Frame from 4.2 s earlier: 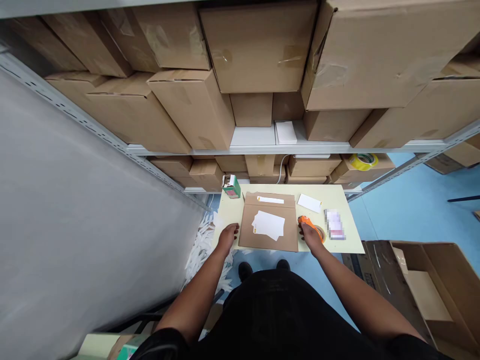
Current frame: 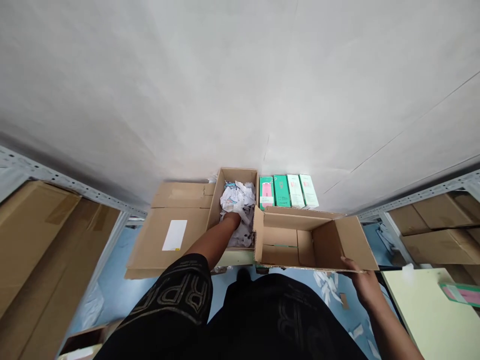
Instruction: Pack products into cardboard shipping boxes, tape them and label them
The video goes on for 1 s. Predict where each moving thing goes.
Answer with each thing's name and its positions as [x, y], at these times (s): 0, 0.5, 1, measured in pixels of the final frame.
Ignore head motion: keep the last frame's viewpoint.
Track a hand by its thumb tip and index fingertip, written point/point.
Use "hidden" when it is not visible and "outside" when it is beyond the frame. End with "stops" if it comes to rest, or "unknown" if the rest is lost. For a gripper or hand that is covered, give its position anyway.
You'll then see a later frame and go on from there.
crumpled white paper wad: hidden [224, 205] [293, 230]
left hand: [248, 221]/[245, 216] [228, 206]/[229, 201] [283, 228]/[292, 212]
right hand: [343, 256]/[343, 250] [342, 246]/[340, 245] [342, 246]/[340, 242]

